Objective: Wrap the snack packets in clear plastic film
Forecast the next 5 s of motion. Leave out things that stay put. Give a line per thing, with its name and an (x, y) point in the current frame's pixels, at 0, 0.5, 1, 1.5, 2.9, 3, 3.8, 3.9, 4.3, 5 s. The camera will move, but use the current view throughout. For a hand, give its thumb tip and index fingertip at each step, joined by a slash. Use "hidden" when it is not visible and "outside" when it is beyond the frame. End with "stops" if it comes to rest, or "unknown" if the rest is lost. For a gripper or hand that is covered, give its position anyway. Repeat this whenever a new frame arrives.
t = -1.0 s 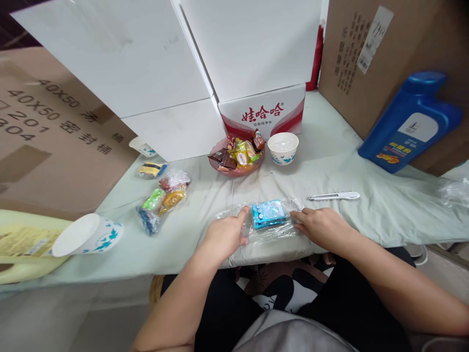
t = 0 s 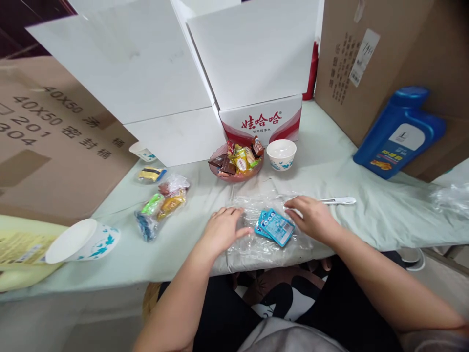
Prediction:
blue snack packets: (275, 227) (275, 227) (263, 208) (240, 148) (242, 144) stops
clear plastic film sheet: (264, 233) (264, 232) (266, 230) (266, 230) (259, 214) (257, 213) (263, 217) stops
left hand: (250, 229)/(246, 210) (251, 209)/(248, 202) (266, 206)/(254, 196) (229, 137)/(226, 140) (229, 235)/(227, 236) (229, 229)/(226, 229) (234, 215)/(234, 211) (233, 217)/(233, 216) (234, 213)/(233, 214) (226, 208)/(227, 212)
right hand: (290, 206)/(287, 204) (286, 210)/(287, 197) (288, 212)/(281, 201) (285, 213)/(280, 201) (292, 216)/(292, 221) (290, 216)/(289, 216) (297, 204)/(293, 204) (295, 206)/(292, 205) (298, 203)/(296, 200) (298, 199)/(294, 199)

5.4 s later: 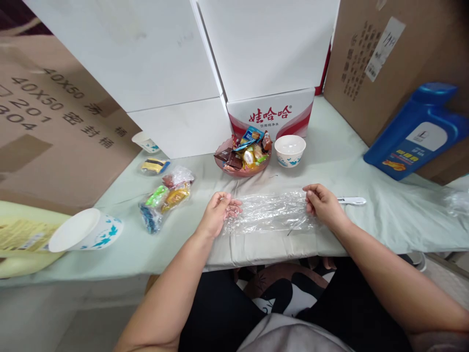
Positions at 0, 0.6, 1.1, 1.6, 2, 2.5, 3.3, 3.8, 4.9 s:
clear plastic film sheet: (269, 212) (270, 211) (273, 207) (276, 207) (269, 210) (270, 222) (264, 231) (267, 230) (277, 228)
left hand: (235, 196)/(229, 199) (239, 202)/(233, 197) (244, 203)/(235, 199) (241, 203)/(237, 199) (236, 206)/(238, 200) (234, 235)/(242, 225) (254, 228)/(248, 198) (233, 202)/(237, 203) (257, 232)/(259, 205)
right hand: (304, 191)/(304, 191) (307, 186)/(306, 193) (314, 183)/(313, 191) (313, 183)/(311, 192) (304, 196)/(302, 200) (313, 197)/(296, 218) (269, 232)/(271, 197) (267, 272)/(250, 235) (301, 205)/(295, 195)

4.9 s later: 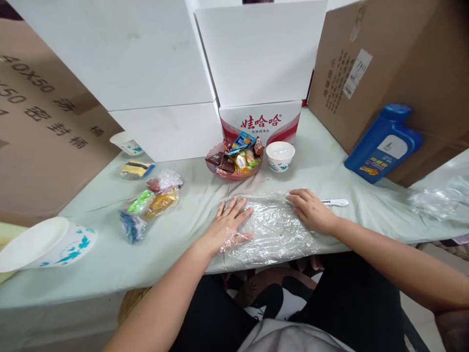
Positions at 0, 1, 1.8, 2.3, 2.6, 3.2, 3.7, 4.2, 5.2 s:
clear plastic film sheet: (270, 231) (266, 226) (267, 217) (266, 215) (271, 213) (262, 219) (265, 218) (270, 220) (270, 224)
left hand: (250, 235)/(252, 209) (223, 234)/(227, 211) (238, 225)/(234, 220) (229, 206)/(226, 204) (233, 203)/(233, 203) (222, 208)/(223, 208) (227, 207)/(224, 205) (260, 230)/(263, 211) (234, 250)/(234, 240)
right hand: (292, 207)/(286, 198) (292, 212)/(288, 199) (300, 240)/(290, 217) (305, 210)/(307, 213) (307, 200)/(304, 201) (300, 202)/(295, 204) (300, 202)/(300, 202) (310, 196)/(308, 195) (309, 251)/(301, 243)

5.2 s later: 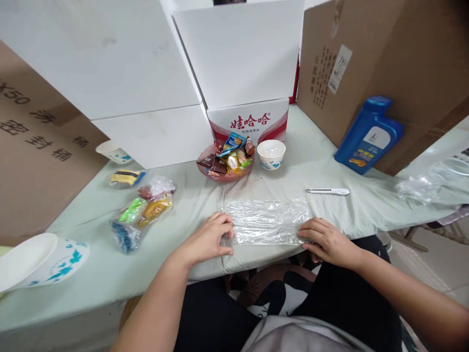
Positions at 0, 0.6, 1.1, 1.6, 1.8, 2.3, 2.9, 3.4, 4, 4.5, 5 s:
left hand: (231, 250)/(231, 241) (224, 238)/(226, 240) (228, 210)/(229, 212) (230, 209)/(228, 210) (231, 209)/(228, 209) (276, 247)/(274, 224) (274, 253)/(274, 216) (270, 237)/(274, 226) (257, 228)/(265, 225) (255, 233)/(266, 212) (257, 230)/(267, 223)
right hand: (304, 244)/(297, 238) (305, 222)/(302, 224) (298, 207)/(298, 207) (307, 205)/(307, 209) (307, 207)/(307, 209) (305, 228)/(306, 228) (277, 196)/(272, 202) (271, 207)/(266, 192) (279, 233)/(274, 232) (275, 207)/(275, 209) (266, 238)/(260, 213)

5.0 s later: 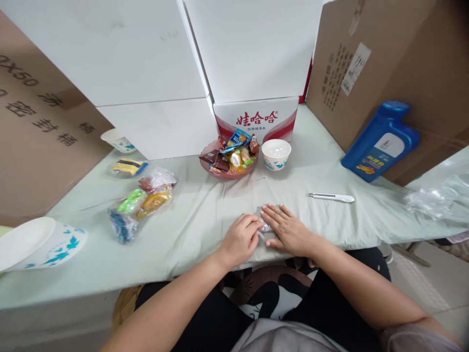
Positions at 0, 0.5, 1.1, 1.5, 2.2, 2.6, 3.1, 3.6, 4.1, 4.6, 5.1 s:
clear plastic film sheet: (264, 225) (259, 217) (268, 152) hidden hidden hidden hidden hidden hidden hidden hidden
red-brown snack packet: (154, 182) (154, 182) (154, 182) (154, 182) (173, 173) (255, 212) (261, 221) (266, 223) (259, 203) (260, 204) (261, 207)
clear plastic film sheet: (162, 179) (162, 179) (162, 179) (162, 179) (176, 169) (259, 208) (266, 216) (273, 220) (263, 206) (264, 209) (269, 229)
left hand: (255, 231)/(266, 225) (250, 226)/(257, 223) (257, 234)/(261, 233) (188, 194)/(188, 185) (175, 173)/(174, 168) (253, 213)/(258, 202) (267, 230)/(260, 200) (264, 222)/(257, 213) (224, 198)/(222, 197) (255, 228)/(258, 231) (250, 223)/(260, 209)
right hand: (264, 240)/(259, 214) (268, 216)/(261, 213) (259, 149)/(267, 156) (285, 184)/(284, 183) (306, 192)/(304, 190) (319, 197)/(314, 195) (273, 226)/(263, 220) (274, 229)/(271, 208) (302, 204)/(298, 201) (280, 226)/(271, 218) (278, 229)/(278, 222)

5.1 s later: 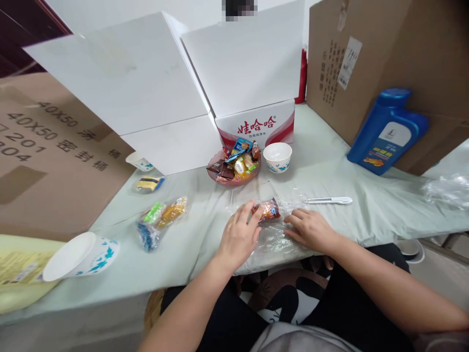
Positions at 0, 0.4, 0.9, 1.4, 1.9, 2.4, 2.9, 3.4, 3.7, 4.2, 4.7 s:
red-brown snack packet: (266, 210) (266, 206) (224, 184) (216, 158) stops
clear plastic film sheet: (269, 230) (264, 227) (264, 227) (264, 227) (263, 224) (266, 215) (265, 208) (265, 224) (262, 223) (265, 222) (266, 222)
left hand: (257, 226)/(266, 211) (261, 216)/(265, 200) (220, 183)/(221, 180) (213, 167)/(213, 158) (255, 230)/(257, 217) (237, 259)/(236, 257) (235, 233)/(231, 233) (231, 225)/(228, 225) (231, 221)/(232, 222) (240, 220)/(242, 214) (267, 253)/(270, 224)
right hand: (285, 230)/(285, 223) (280, 237)/(276, 209) (280, 237)/(278, 211) (281, 235)/(277, 212) (288, 227)/(282, 211) (309, 239)/(305, 239) (295, 226)/(289, 208) (302, 211)/(297, 201) (302, 208)/(299, 195) (301, 207)/(302, 199) (287, 226)/(285, 202)

